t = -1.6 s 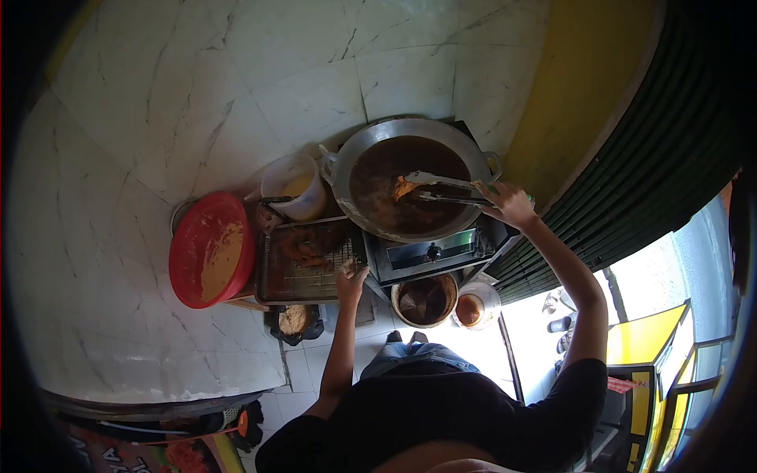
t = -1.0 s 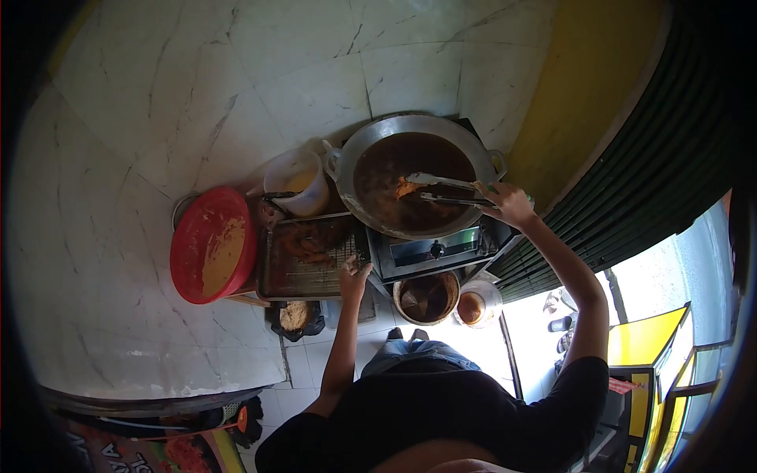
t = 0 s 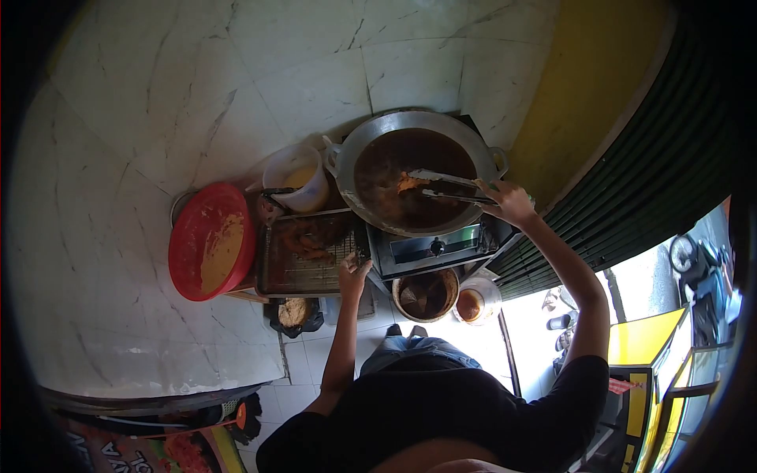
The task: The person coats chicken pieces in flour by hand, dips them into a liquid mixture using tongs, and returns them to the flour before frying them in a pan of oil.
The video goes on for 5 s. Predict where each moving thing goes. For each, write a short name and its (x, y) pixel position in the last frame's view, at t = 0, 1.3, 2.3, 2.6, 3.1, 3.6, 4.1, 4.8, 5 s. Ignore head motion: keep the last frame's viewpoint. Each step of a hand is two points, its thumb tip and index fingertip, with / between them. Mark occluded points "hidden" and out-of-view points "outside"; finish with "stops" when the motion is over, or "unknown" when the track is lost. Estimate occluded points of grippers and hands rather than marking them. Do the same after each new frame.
metal tongs with green grips: (464, 189) (419, 161) (283, 239) (287, 225) (448, 157) (496, 162) (480, 173) (468, 190) (467, 191)
golden-brown fried chicken piece: (408, 182) (356, 172) (257, 248) (260, 244) hidden hidden hidden hidden hidden
golden-brown fried chicken piece: hidden (444, 201) (444, 201) (444, 201) (444, 201) (444, 201) (444, 201) (412, 195) (411, 194)
left hand: (369, 261)/(356, 254) (343, 299)/(333, 296) (301, 294)/(298, 294) (291, 294)/(290, 293) (328, 264)/(325, 257) (372, 259)/(355, 249) (366, 261)/(352, 254) (373, 267)/(358, 253) (373, 266)/(358, 251)
right hand: (485, 207)/(480, 182) (454, 177)/(442, 150) (295, 245)/(292, 232) (298, 231)/(296, 220) (472, 177)/(466, 144) (517, 169)/(499, 154) (500, 177)/(483, 167) (486, 205)/(476, 182) (485, 204)/(476, 182)

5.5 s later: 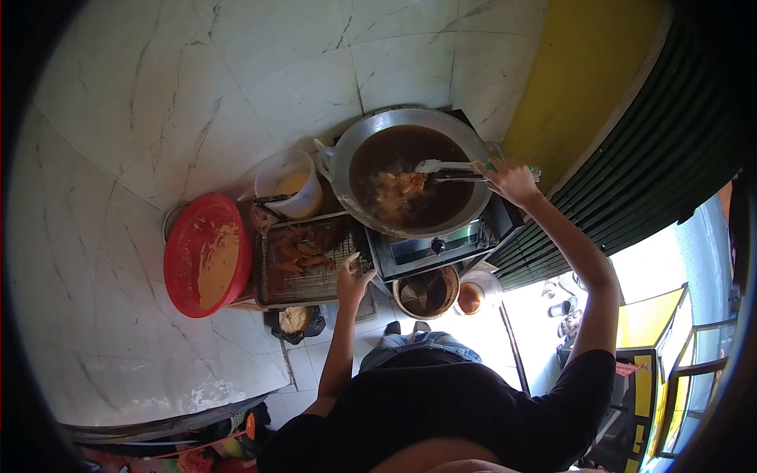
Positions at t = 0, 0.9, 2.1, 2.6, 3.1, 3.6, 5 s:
metal tongs with green grips: (471, 171) (465, 184) (479, 181) (479, 182) (473, 180) (356, 184) (438, 151)
golden-brown fried chicken piece: (413, 181) (405, 189) (415, 180) (415, 182) (408, 178) (306, 205) hidden
left hand: (375, 271)/(358, 254) (375, 271)/(358, 253) (375, 270)/(358, 255) (375, 270)/(357, 254) (376, 269)/(356, 257) (343, 316)/(330, 313) (345, 271)/(333, 261)
right hand: (490, 183)/(478, 162) (483, 198)/(472, 177) (496, 199)/(489, 176) (499, 200)/(491, 178) (494, 195)/(489, 175) (389, 190)/(379, 170) (455, 173)/(449, 142)

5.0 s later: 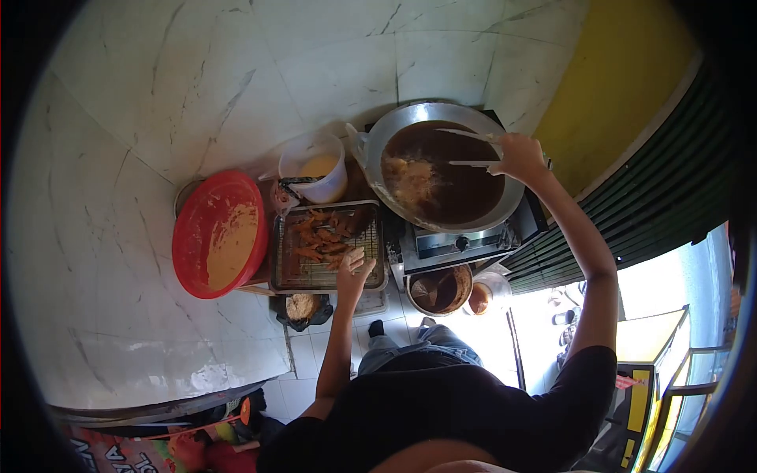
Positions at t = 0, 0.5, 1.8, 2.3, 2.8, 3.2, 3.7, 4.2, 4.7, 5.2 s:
metal tongs with green grips: (483, 149) (468, 157) (440, 143) (462, 137) (489, 142) (492, 149) (458, 167) (449, 159) (456, 155) (461, 167)
large pale battered chicken piece: (416, 180) (416, 180) (402, 155) (415, 134) (447, 128) (461, 126) (508, 143) stops
small pale battered chicken piece: hidden hidden hidden (406, 171) (406, 171) (406, 171) (406, 171) (403, 157) (413, 150) (419, 161)
left hand: (374, 261)/(360, 250) (402, 262)/(381, 251) (379, 258)/(369, 250) (382, 258)/(375, 249) (390, 253)/(382, 244) (400, 254)/(387, 242) stops
right hand: (497, 172)/(493, 141) (484, 168)/(488, 159) (444, 146)/(449, 144) (467, 141)/(469, 140) (493, 147)/(497, 147) (506, 167)/(511, 150) (471, 184)/(462, 155) (463, 173)/(461, 155) (471, 170)/(476, 159) (476, 183)/(469, 160)

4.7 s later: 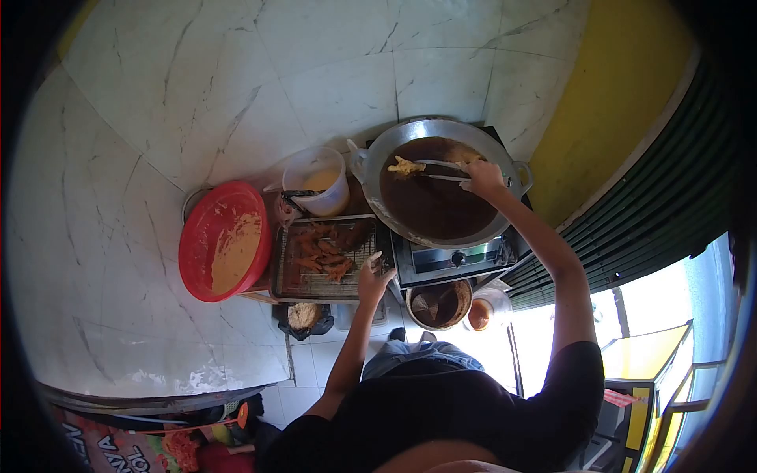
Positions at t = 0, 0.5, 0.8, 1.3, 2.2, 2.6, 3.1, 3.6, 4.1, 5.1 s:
metal tongs with green grips: (451, 171) (455, 184) (453, 187) (460, 189) (479, 182) (461, 193) (459, 181) (447, 176) (446, 170) (452, 167)
small pale battered chicken piece: (405, 167) (408, 178) (407, 180) (415, 182) (409, 180) (409, 180) (409, 180) (409, 180) (402, 165) (406, 168)
right hand: (465, 186)/(471, 175) (469, 199)/(462, 176) (466, 203)/(462, 179) (469, 202)/(482, 198) (494, 201)/(489, 175) (474, 209)/(466, 179) (475, 200)/(468, 168) (458, 190)/(453, 166) (461, 186)/(458, 165) (468, 183)/(462, 157)

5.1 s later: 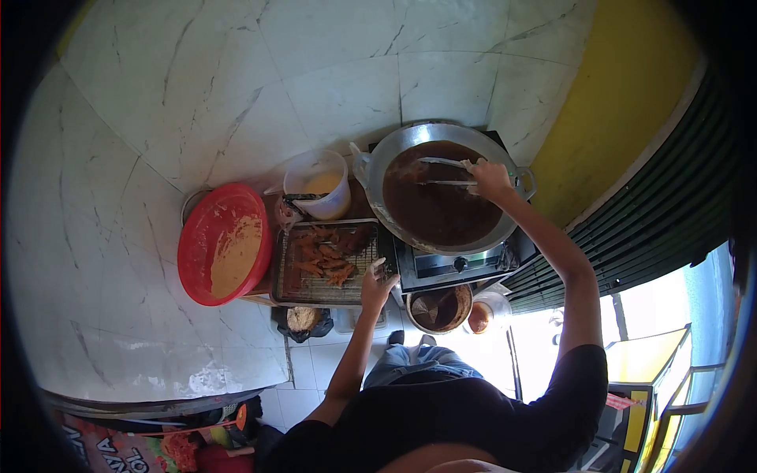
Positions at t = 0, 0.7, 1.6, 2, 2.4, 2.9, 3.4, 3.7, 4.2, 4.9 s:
metal tongs with green grips: (457, 173) (451, 180) (453, 178) (471, 186) (524, 183) (514, 195) (512, 207) (498, 210) (479, 206) (477, 198)
large pale battered chicken piece: (477, 172) (477, 172) (477, 172) (477, 172) (477, 172) (477, 217) (456, 221) (441, 221) (423, 215) (422, 209)
small pale battered chicken piece: (410, 173) (410, 173) (420, 172) (429, 182) (449, 175) stops
right hand: (473, 189)/(467, 163) (463, 197)/(460, 169) (468, 193)/(464, 172) (486, 202)/(481, 178) (540, 191)/(531, 173) (534, 206)/(516, 183) (529, 222)/(514, 193) (516, 218)/(499, 199) (499, 214)/(486, 197) (496, 209)/(482, 188)

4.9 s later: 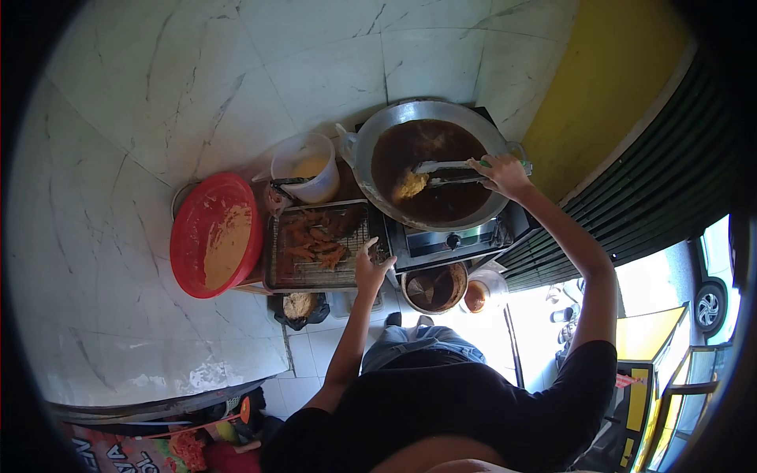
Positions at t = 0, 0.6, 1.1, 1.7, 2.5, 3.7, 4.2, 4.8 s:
metal tongs with green grips: (466, 173) (453, 156) (441, 141) (471, 156) (458, 165) (499, 181) (517, 175) (491, 176)
large pale battered chicken piece: (409, 184) (393, 169) (393, 147) (445, 162) stops
small pale battered chicken piece: (429, 140) hidden hidden hidden (419, 163) (459, 181) (470, 179) (460, 181)
right hand: (486, 183)/(471, 162) (467, 169)/(457, 149) (454, 157)/(448, 134) (485, 175)/(480, 148) (475, 176)/(467, 158) (516, 192)/(504, 172) (529, 189)/(524, 168) (501, 187)/(501, 176)

